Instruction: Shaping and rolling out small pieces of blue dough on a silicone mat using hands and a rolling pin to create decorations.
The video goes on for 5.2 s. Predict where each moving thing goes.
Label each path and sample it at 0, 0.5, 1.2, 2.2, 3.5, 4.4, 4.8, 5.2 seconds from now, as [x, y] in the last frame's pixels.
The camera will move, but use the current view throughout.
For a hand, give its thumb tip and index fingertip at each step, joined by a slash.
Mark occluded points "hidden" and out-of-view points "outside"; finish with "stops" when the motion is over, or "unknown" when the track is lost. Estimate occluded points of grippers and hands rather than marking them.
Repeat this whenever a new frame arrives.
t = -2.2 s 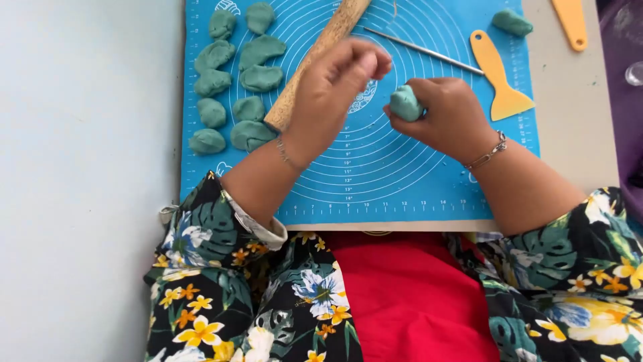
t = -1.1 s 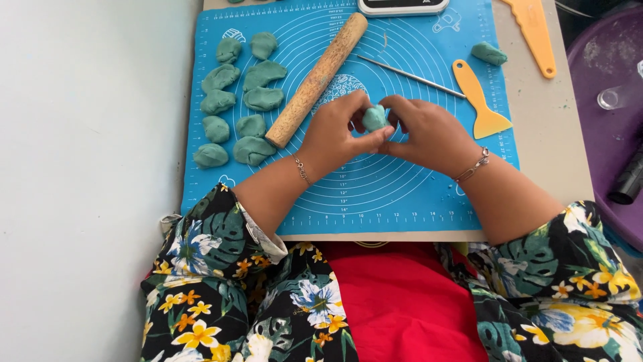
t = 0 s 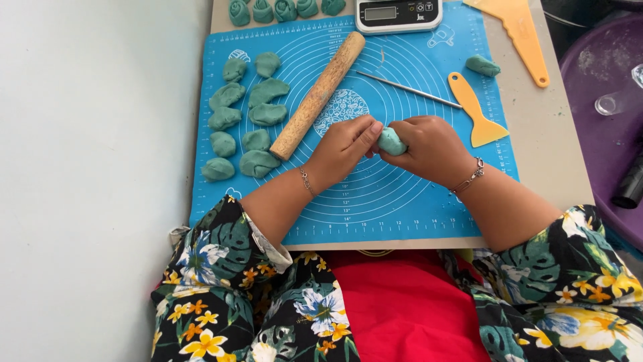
piece of blue-green dough: [392, 141] [389, 139] [369, 146] [379, 149] [372, 137] [389, 143] [382, 145] [381, 150]
left hand: [376, 122]/[381, 144] [402, 157]/[383, 147] [389, 150]/[362, 157] [378, 133]/[372, 162] [377, 126]/[367, 155] [369, 128]/[368, 166] [397, 165]/[381, 140] [395, 161]/[363, 159]
right hand: [379, 155]/[387, 136] [385, 150]/[393, 132] [369, 173]/[377, 144] [375, 165]/[385, 143] [364, 173]/[378, 136] [379, 148]/[394, 142] [393, 134]/[379, 140] [398, 127]/[378, 129]

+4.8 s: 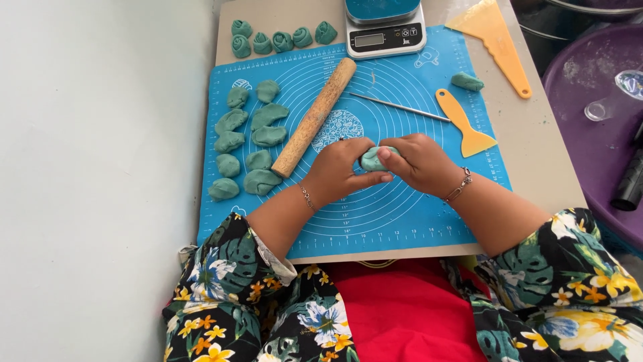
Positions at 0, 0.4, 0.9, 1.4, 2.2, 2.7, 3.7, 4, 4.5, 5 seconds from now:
piece of blue-green dough: [376, 159] [375, 164] [374, 165] [380, 160] [382, 147] [378, 155] [386, 171] [387, 171] [380, 165] [375, 159]
left hand: [390, 176]/[374, 155] [388, 173]/[359, 173] [379, 177]/[353, 176] [380, 173]/[357, 174] [385, 165]/[374, 168] [388, 160]/[364, 169] [393, 183]/[361, 183] [395, 192]/[368, 184] [393, 195]/[370, 175] [388, 166]/[361, 187]
right hand: [385, 149]/[373, 155] [389, 142]/[372, 145] [359, 189]/[378, 158] [367, 171]/[381, 158] [373, 160]/[371, 143] [380, 170]/[386, 170] [375, 178]/[370, 165] [376, 163]/[383, 170] [385, 139]/[376, 157] [394, 129]/[385, 154]

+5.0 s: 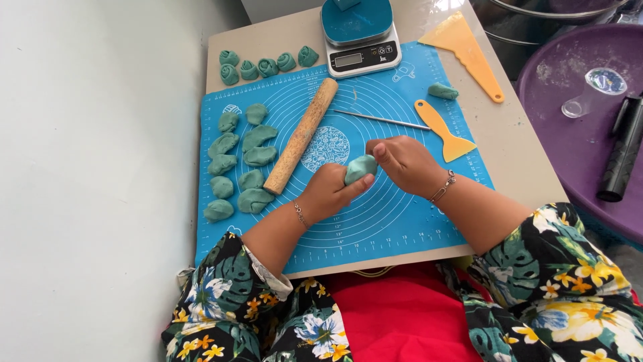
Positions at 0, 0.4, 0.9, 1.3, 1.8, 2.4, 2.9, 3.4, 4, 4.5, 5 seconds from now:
piece of blue-green dough: [360, 170] [364, 180] [366, 176] [362, 175] [368, 179] [369, 173] [369, 169] [358, 175] [352, 173] [357, 158] [360, 154]
left hand: [371, 175]/[348, 198] [369, 192]/[340, 194] [376, 190]/[351, 194] [378, 186]/[355, 205] [373, 187]/[342, 197] [367, 179]/[339, 193] [375, 184]/[346, 189] [374, 179]/[352, 188] [352, 166]/[347, 188] [337, 154]/[360, 183] [366, 166]/[357, 137]
right hand: [374, 140]/[370, 164] [351, 196]/[364, 175] [359, 174]/[369, 177] [362, 162]/[375, 183] [355, 183]/[376, 176] [355, 188]/[360, 169] [371, 159]/[367, 167] [371, 161]/[356, 177] [345, 190]/[344, 159] [357, 163]/[351, 143] [368, 150]/[357, 126]

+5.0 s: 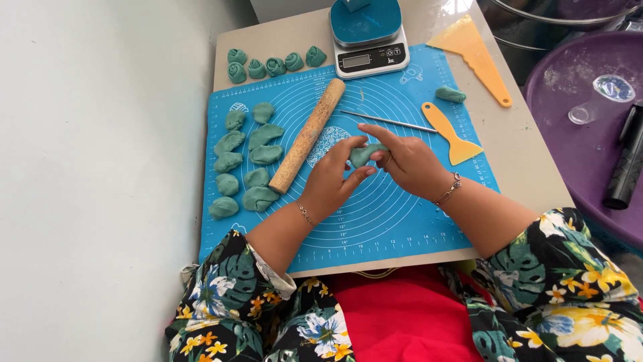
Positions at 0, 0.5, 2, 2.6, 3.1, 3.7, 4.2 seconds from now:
left hand: [372, 167]/[363, 138] [356, 161]/[362, 151] [384, 177]/[353, 122] [372, 170]/[357, 132] [377, 171]/[359, 131] [363, 155]/[356, 180] [361, 156]/[354, 186]
right hand: [374, 151]/[364, 127] [371, 159]/[362, 134] [376, 145]/[342, 141] [367, 159]/[350, 145] [376, 152]/[371, 135] [366, 166]/[355, 146] [357, 186]/[361, 153]

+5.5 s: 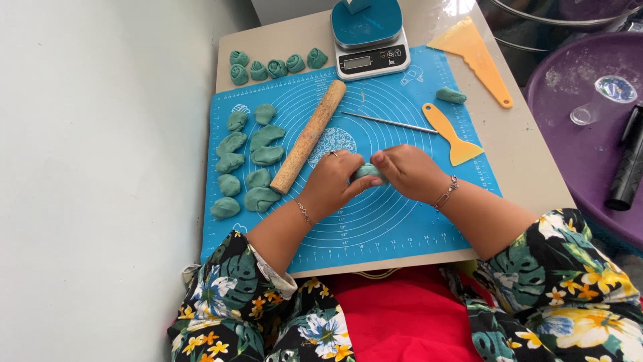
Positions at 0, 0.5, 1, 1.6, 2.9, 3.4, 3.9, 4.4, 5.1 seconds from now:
left hand: [378, 178]/[358, 177] [362, 153]/[354, 180] [354, 151]/[363, 175] [381, 187]/[361, 189] [374, 174]/[352, 181] [382, 179]/[362, 178] [382, 185]/[362, 189] [368, 178]/[348, 188] [368, 167]/[360, 163]
right hand: [377, 148]/[387, 181] [357, 188]/[361, 160] [364, 177]/[375, 164] [380, 171]/[365, 179] [364, 162]/[372, 170] [376, 151]/[389, 172] [372, 160]/[368, 172] [357, 176]/[360, 158] [370, 178]/[352, 155]

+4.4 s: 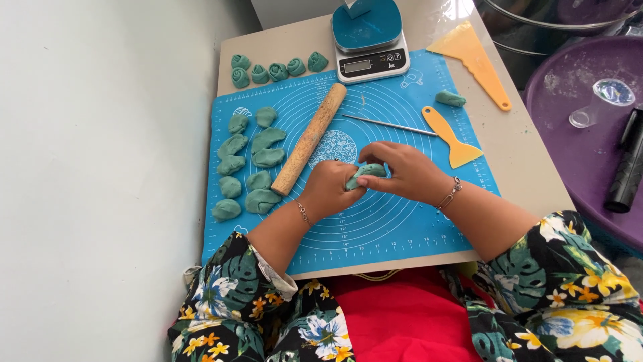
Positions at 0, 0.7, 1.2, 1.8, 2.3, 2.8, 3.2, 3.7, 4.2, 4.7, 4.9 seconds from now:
piece of blue-green dough: [366, 175] [359, 168] [365, 159] [367, 170] [368, 172] [368, 167] [370, 170] [372, 170] [372, 172] [373, 175] [365, 171]
left hand: [368, 180]/[348, 190] [368, 169]/[360, 166] [369, 166]/[357, 157] [374, 169]/[355, 175] [370, 163]/[354, 179] [375, 172]/[376, 144] [375, 182]/[376, 144] [368, 172]/[368, 154] [369, 170]/[358, 172] [370, 167]/[354, 179] [369, 165]/[353, 179]
right hand: [358, 178]/[360, 160] [370, 180]/[352, 158] [373, 176]/[359, 148] [367, 188]/[366, 164] [362, 187]/[371, 177] [371, 183]/[383, 179] [370, 182]/[379, 179] [369, 180]/[377, 174] [369, 186]/[373, 171] [364, 185]/[364, 166] [367, 177]/[363, 164]

